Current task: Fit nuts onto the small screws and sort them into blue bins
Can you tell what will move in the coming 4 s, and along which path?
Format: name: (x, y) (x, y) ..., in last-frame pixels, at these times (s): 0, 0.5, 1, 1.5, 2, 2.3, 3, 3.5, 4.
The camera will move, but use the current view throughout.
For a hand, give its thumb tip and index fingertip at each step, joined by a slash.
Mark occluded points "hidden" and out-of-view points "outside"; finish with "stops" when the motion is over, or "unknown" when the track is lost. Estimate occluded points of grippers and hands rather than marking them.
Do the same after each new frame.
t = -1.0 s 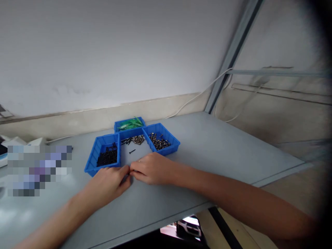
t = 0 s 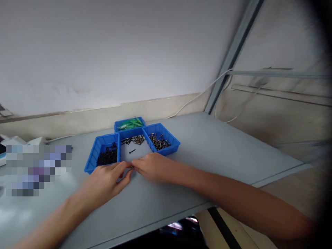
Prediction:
left hand: (129, 174)/(130, 169) (126, 174)/(124, 174) (127, 175)/(125, 178) (131, 174)/(131, 171) (127, 175)/(123, 178) (128, 177)/(125, 179) (129, 173)/(130, 171) (127, 172)/(125, 174) (127, 171)/(127, 173)

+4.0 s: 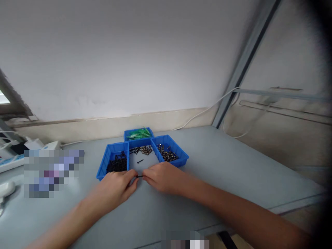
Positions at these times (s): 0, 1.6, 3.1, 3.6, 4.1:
small black screw: (140, 161) hidden (141, 184) (141, 179) (141, 180)
left hand: (137, 181)/(136, 183) (154, 191)/(148, 198) (141, 189)/(136, 193) (139, 185)/(134, 189) (138, 184)/(135, 188)

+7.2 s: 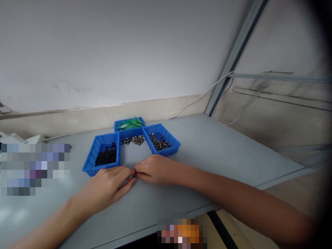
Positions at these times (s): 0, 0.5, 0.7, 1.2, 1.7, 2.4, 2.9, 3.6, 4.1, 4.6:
small black screw: (134, 174) (131, 172) (132, 175) (132, 174) (132, 174) (132, 171) (134, 174) (132, 168) (133, 169) (132, 172)
left hand: (132, 181)/(131, 180) (128, 177)/(127, 179) (130, 179)/(126, 182) (129, 177)/(126, 180) (128, 178)/(128, 177) (129, 177)/(125, 180) (131, 179)/(128, 181) (127, 174)/(128, 173) (127, 176)/(127, 176) (129, 177)/(126, 180)
right hand: (138, 174)/(140, 177) (136, 175)/(140, 174) (134, 177)/(139, 176) (136, 175)/(139, 176) (136, 178)/(139, 177) (137, 174)/(139, 173) (136, 176)/(140, 177) (135, 174)/(134, 170) (135, 174)/(140, 173) (138, 173)/(141, 173)

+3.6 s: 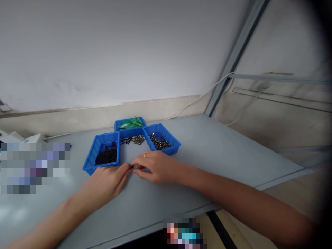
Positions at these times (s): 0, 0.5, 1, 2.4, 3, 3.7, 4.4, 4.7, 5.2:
small black screw: (132, 167) (134, 169) (133, 171) (133, 168) (135, 172) (132, 172) (133, 171) (134, 172) (133, 174)
left hand: (127, 174)/(129, 172) (127, 175)/(128, 176) (130, 177)/(126, 180) (129, 177)/(130, 177) (132, 179)/(130, 181) (129, 177)/(127, 178) (130, 177)/(131, 175) (130, 178)/(128, 178) (128, 178)/(125, 180)
right hand: (135, 173)/(134, 170) (135, 174)/(140, 173) (139, 173)/(142, 173) (137, 171)/(139, 173) (135, 178)/(142, 175) (137, 173)/(139, 173) (138, 173)/(140, 173) (139, 173)/(142, 174) (137, 177)/(141, 175)

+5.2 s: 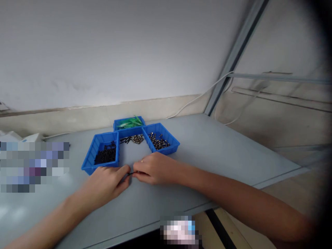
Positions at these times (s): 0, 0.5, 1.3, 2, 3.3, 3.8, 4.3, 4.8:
left hand: (127, 177)/(123, 179) (127, 176)/(125, 177) (129, 181)/(126, 182) (128, 179)/(123, 181) (128, 175)/(127, 175) (130, 180)/(130, 180) (130, 179)/(129, 179) (129, 178)/(125, 180)

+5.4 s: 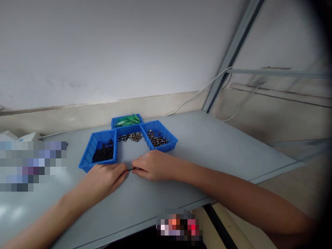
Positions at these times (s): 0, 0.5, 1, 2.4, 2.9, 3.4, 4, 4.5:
right hand: (135, 172)/(138, 170) (135, 172)/(138, 170) (133, 175)/(138, 173) (134, 173)/(135, 176) (133, 172)/(135, 173) (136, 173)/(137, 174) (136, 175)/(139, 175) (133, 168)/(137, 170)

